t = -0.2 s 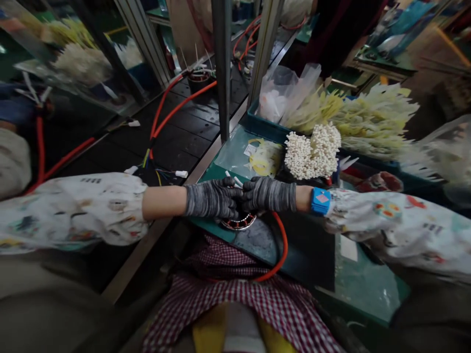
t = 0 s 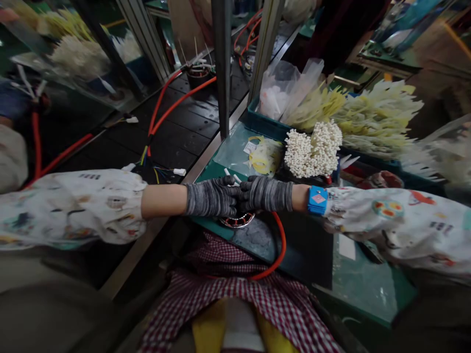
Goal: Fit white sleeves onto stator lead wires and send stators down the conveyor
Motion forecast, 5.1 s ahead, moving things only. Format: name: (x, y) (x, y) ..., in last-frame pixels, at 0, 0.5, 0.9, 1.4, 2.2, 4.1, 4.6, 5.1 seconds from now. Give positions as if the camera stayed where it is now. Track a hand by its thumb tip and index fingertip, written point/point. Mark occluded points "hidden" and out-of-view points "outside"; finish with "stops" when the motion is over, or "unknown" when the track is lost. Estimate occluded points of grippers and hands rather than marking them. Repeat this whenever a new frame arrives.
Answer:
left hand: (231, 206)/(239, 219) (217, 201)/(225, 212) (250, 204)/(255, 186) (278, 184)/(267, 177) (269, 217)/(277, 209) (225, 150)/(234, 140) (231, 220)/(243, 217) (215, 205)/(220, 199)
right hand: (243, 209)/(235, 208) (251, 213)/(247, 215) (272, 226)/(274, 209) (257, 197)/(257, 190) (271, 232)/(262, 225) (279, 198)/(268, 200) (284, 201)/(269, 204) (229, 213)/(225, 202)

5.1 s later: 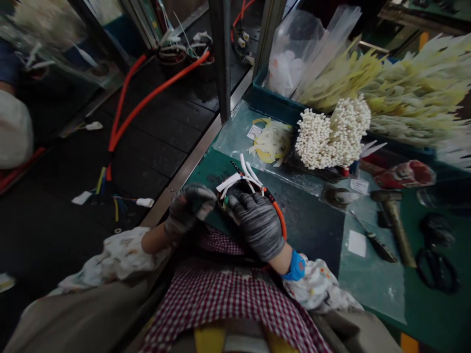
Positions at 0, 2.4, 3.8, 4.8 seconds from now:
stator with orange cable and green board: (239, 199) (263, 214) (248, 191) (251, 195)
left hand: (213, 199)/(219, 192) (261, 226)/(267, 197) (232, 210)/(250, 204) (239, 212)/(251, 207)

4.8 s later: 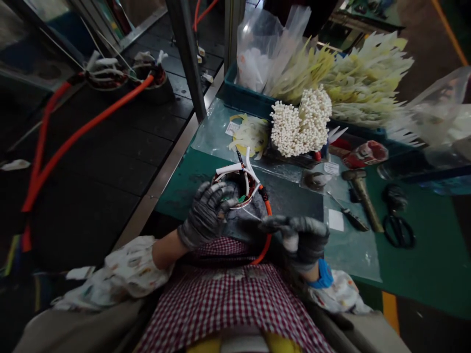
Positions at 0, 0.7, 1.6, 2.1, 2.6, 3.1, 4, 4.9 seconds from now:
white cable tie: (249, 213) (244, 180) (251, 192) hidden hidden hidden (266, 170) (264, 171)
white cable tie: hidden hidden hidden hidden hidden hidden (251, 202) (251, 214)
left hand: (226, 208)/(238, 201) (241, 204)/(242, 201) (241, 207)/(243, 199) (235, 206)/(236, 202) (219, 198)/(228, 201) (228, 207)/(226, 200) (234, 199)/(231, 198) (235, 204)/(231, 198)
right hand: (277, 224)/(281, 232) (239, 187)/(237, 190) (242, 211)/(241, 207) (259, 170)/(256, 163) (238, 186)/(234, 176) (280, 145)/(281, 140) (293, 193)/(292, 199) (275, 234)/(256, 230)

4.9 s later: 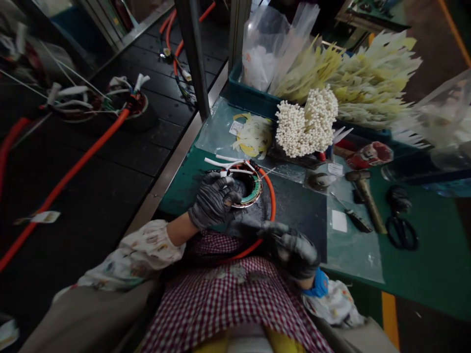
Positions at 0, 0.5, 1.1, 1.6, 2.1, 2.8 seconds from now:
white cable tie: (256, 215) (256, 221) (244, 211) (245, 212) (245, 207) (245, 206)
right hand: (279, 235)/(260, 231) (279, 236)/(275, 251) (251, 214)/(249, 206) (243, 193)/(237, 190) (246, 197)/(244, 196) (248, 197)/(246, 197)

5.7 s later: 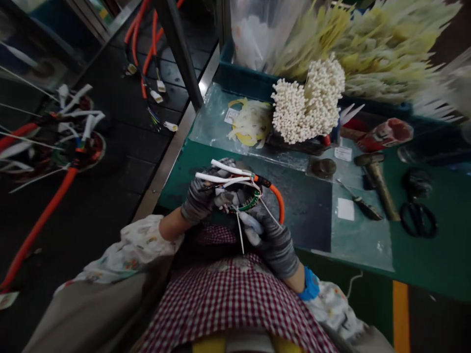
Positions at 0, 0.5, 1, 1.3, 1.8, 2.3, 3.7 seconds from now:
stator with orange cable and green board: (237, 194) (239, 200) (245, 199) (262, 194) (270, 190) (275, 185) (252, 195)
white cable tie: (268, 210) (266, 219) (266, 207) hidden hidden hidden hidden
white cable tie: (240, 231) (242, 238) (246, 235) (260, 231) (270, 225) (274, 220) (234, 228)
left hand: (232, 192)/(234, 173) (224, 215)/(231, 188) (237, 210)/(247, 181) (261, 190)/(265, 174) (279, 174)/(274, 165) (289, 164)/(273, 160) (241, 197)/(261, 175)
right hand: (247, 226)/(244, 209) (250, 222)/(243, 214) (257, 221)/(255, 214) (272, 214)/(265, 208) (280, 201)/(280, 195) (286, 200)/(285, 194) (261, 216)/(256, 205)

